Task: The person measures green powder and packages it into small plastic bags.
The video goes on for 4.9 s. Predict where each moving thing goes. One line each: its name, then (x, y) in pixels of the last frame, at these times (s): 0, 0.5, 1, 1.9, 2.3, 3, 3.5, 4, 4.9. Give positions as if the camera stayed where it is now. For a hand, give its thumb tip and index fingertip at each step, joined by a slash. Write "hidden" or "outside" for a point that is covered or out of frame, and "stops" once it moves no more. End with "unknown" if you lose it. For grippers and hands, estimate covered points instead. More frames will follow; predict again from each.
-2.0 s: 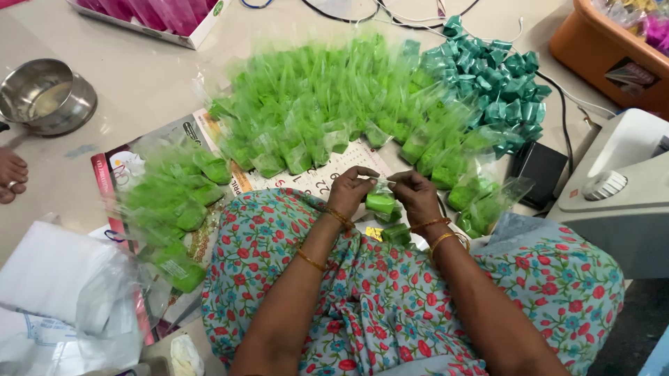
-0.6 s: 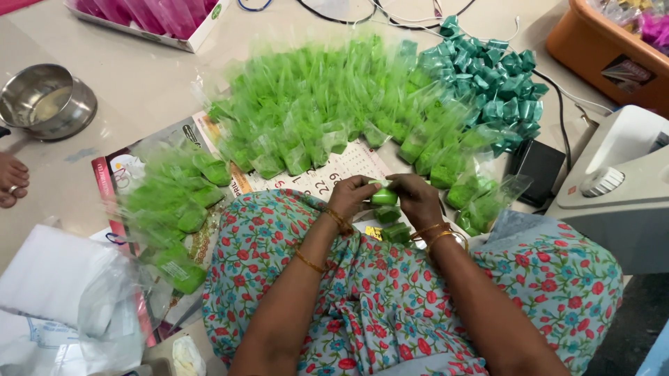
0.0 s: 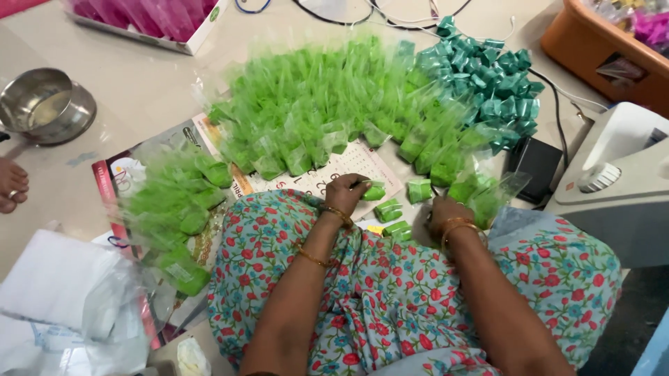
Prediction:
small green powder packet: (373, 191) (381, 199) (382, 199) (369, 215) hidden hidden hidden hidden hidden
small green powder packet: hidden hidden hidden hidden hidden (401, 138) (374, 177) (374, 185) (378, 191)
metal stapler: (431, 216) (398, 198) (397, 198) (432, 228) (435, 228) (444, 229) stops
left hand: (368, 185)/(366, 181) (379, 198)/(378, 193) (379, 198)/(382, 193) (377, 198)/(373, 200) (391, 211)/(387, 209) (345, 170)/(346, 168) (374, 192)/(371, 159) (371, 174)/(379, 165) (375, 178)/(385, 169)
right hand: (429, 224)/(439, 205) (395, 211)/(389, 175) (394, 206)/(393, 185) (424, 220)/(431, 205) (400, 192)/(410, 195) (406, 116)/(417, 123) (391, 168)/(396, 166) (400, 171)/(399, 154) (407, 169)/(406, 157)

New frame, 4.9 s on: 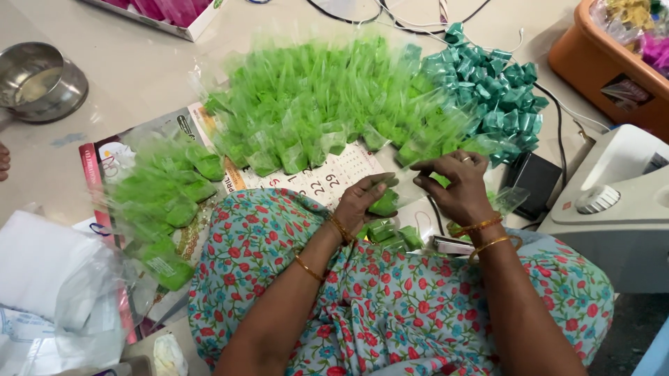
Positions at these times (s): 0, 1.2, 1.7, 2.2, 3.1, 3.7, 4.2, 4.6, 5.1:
small green powder packet: (384, 201) (413, 213) (413, 211) (393, 195) (396, 203) (388, 199) (383, 196) (383, 194) (383, 199)
left hand: (381, 187)/(391, 178) (408, 203)/(412, 195) (406, 195)/(413, 190) (375, 176)/(388, 171) (386, 180)/(400, 176) (380, 177)/(389, 175) (386, 188)/(380, 182) (370, 197)/(373, 192) (377, 190)/(375, 187)
right hand: (416, 181)/(416, 169) (416, 179)/(414, 168) (414, 174)/(417, 169) (403, 186)/(414, 175) (432, 165)/(441, 156) (396, 194)/(404, 181) (390, 198)/(395, 185) stops

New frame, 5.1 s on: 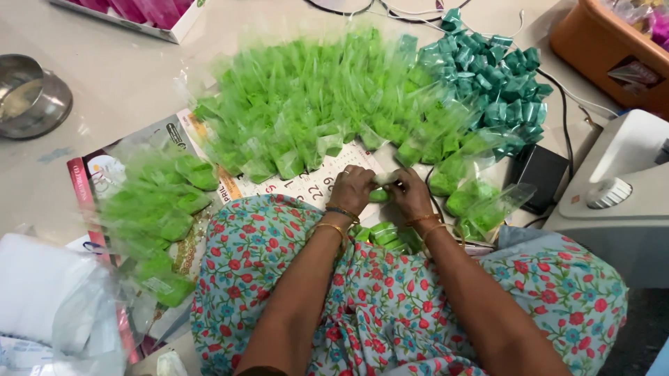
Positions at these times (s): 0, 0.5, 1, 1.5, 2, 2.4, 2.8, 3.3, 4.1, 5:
left hand: (373, 184)/(371, 182) (373, 186)/(372, 182) (376, 192)/(371, 187) (373, 188)/(373, 185) (379, 181)/(373, 183) (375, 178)/(373, 175) (372, 185)/(369, 178) (373, 199)/(369, 192) (377, 198)/(368, 193) (381, 186)/(375, 188)
right hand: (388, 187)/(392, 180) (388, 190)/(396, 184) (389, 191)/(394, 185) (388, 191)/(393, 186) (387, 184)/(389, 184) (390, 181)/(394, 169) (391, 184)/(392, 175) (383, 199)/(388, 188) (383, 199)/(389, 193) (397, 185)/(390, 180)

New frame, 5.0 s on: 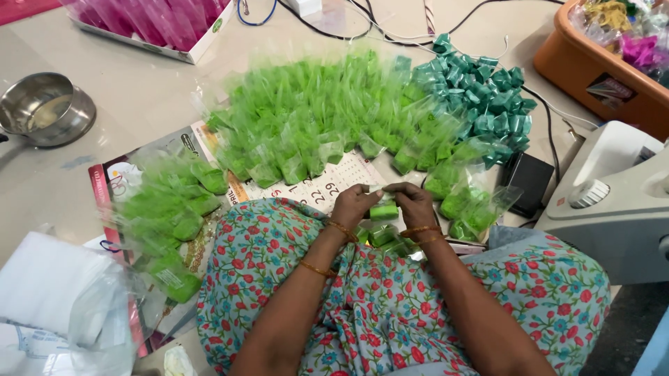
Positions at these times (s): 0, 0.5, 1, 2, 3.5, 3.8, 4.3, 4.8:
metal stapler: (466, 248) (466, 248) (466, 248) (466, 248) (466, 248) (466, 248) (466, 248) (447, 234)
left hand: (380, 194)/(374, 196) (376, 191)/(374, 190) (374, 193)/(373, 185) (372, 198)/(371, 194) (371, 202)/(370, 195) (369, 201)/(370, 198) (362, 205)/(368, 200) (368, 203)/(369, 201)
right hand: (395, 194)/(388, 189) (388, 194)/(388, 188) (393, 194)/(391, 191) (391, 197)/(388, 189) (384, 203)/(384, 197) (380, 208)/(382, 204) (424, 237)/(425, 219) (441, 239)/(442, 231)

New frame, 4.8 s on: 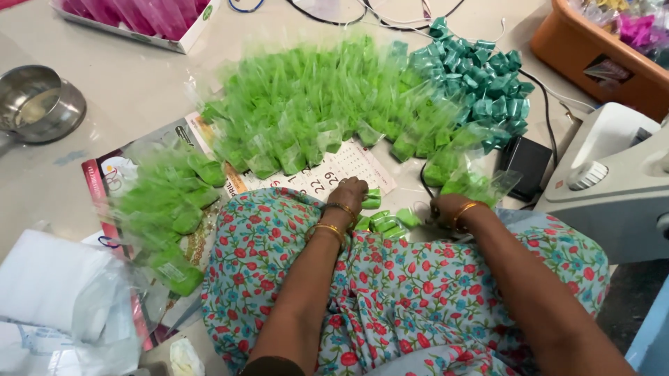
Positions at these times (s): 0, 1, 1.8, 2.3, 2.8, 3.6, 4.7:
small green powder packet: (369, 134) (369, 134) (369, 134) (369, 134) (369, 134) (369, 134) (371, 183)
metal stapler: (444, 222) (404, 186) (404, 183) (387, 192) (385, 193) (427, 221) (427, 221)
left hand: (363, 194)/(364, 192) (365, 197)/(365, 194) (365, 196)/(366, 195) (370, 201)/(369, 198) (367, 197)/(373, 195) (375, 201)/(379, 196) (373, 178)/(376, 157)
right hand: (437, 228)/(437, 220) (403, 191)/(410, 176) (396, 183)/(410, 178) (381, 210)/(386, 182) (384, 202)/(386, 192) (374, 149)/(375, 128) (404, 172)/(397, 164)

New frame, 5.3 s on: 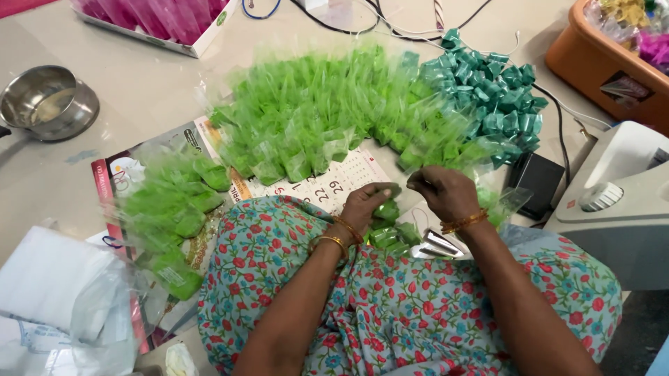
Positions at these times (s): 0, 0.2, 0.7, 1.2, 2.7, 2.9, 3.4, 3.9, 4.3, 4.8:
small green powder packet: (387, 210) (399, 213) (413, 226) (415, 224) (394, 213) (398, 215) (391, 203) (385, 211) (388, 204) (391, 200)
left hand: (387, 193)/(395, 188) (395, 199)/(401, 192) (407, 213)/(411, 209) (411, 213)/(418, 204) (380, 183)/(392, 177) (388, 187)/(402, 181) (381, 183)/(391, 177) (389, 192)/(390, 189) (386, 188)/(382, 190) (381, 193)/(379, 188)
right hand: (410, 185)/(414, 182) (410, 184)/(418, 178) (407, 190)/(419, 186) (404, 189)/(413, 185) (406, 196)/(408, 178) (403, 192)/(409, 175) (395, 203)/(407, 183) (396, 199)/(403, 176) (387, 209)/(401, 191) (398, 193)/(402, 187)

